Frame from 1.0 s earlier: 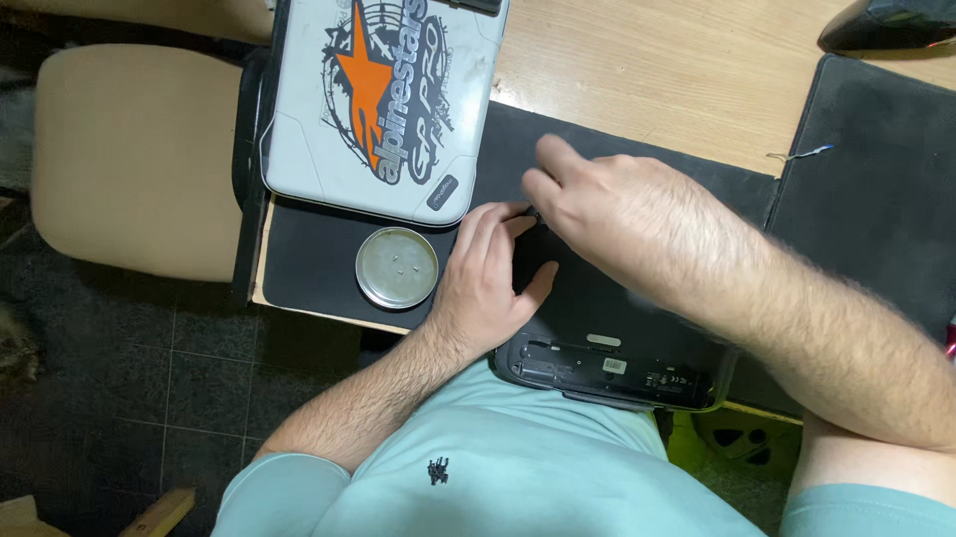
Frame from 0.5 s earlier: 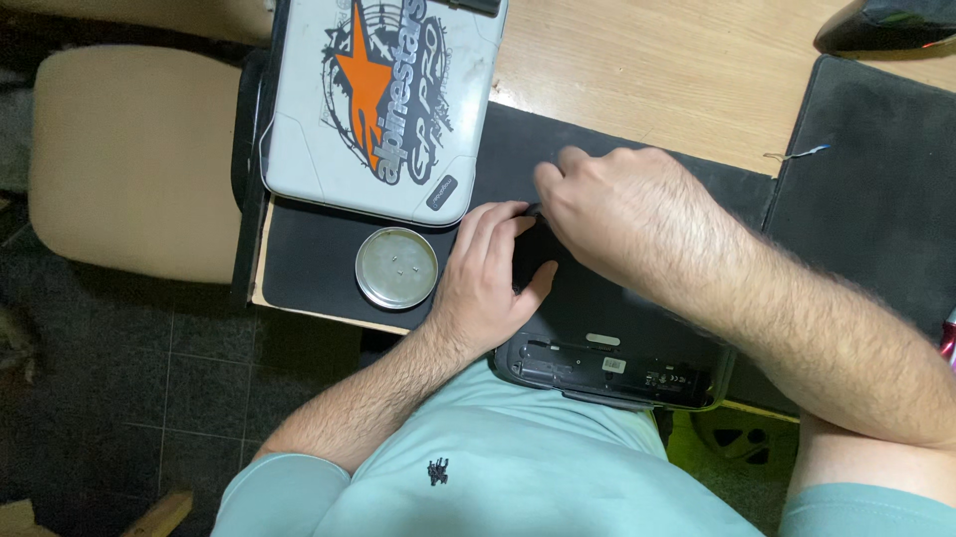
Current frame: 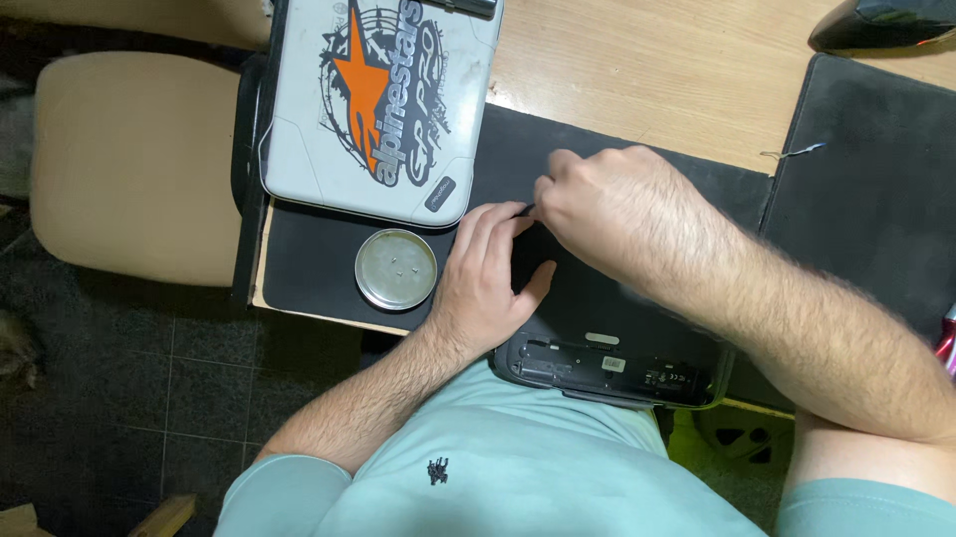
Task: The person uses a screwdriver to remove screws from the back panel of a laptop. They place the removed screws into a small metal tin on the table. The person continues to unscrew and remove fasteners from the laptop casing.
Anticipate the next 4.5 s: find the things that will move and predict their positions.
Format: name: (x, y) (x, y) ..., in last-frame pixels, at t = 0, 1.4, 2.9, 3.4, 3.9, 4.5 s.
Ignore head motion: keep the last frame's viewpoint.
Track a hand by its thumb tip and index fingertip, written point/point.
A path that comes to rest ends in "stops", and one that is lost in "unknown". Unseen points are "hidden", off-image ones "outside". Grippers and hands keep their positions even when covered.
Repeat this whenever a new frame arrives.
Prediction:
right hand: (594, 216)/(578, 209) (587, 203)/(570, 215) (583, 209)/(571, 215) (568, 198)/(572, 205) (578, 202)/(572, 212) (585, 203)/(563, 205)

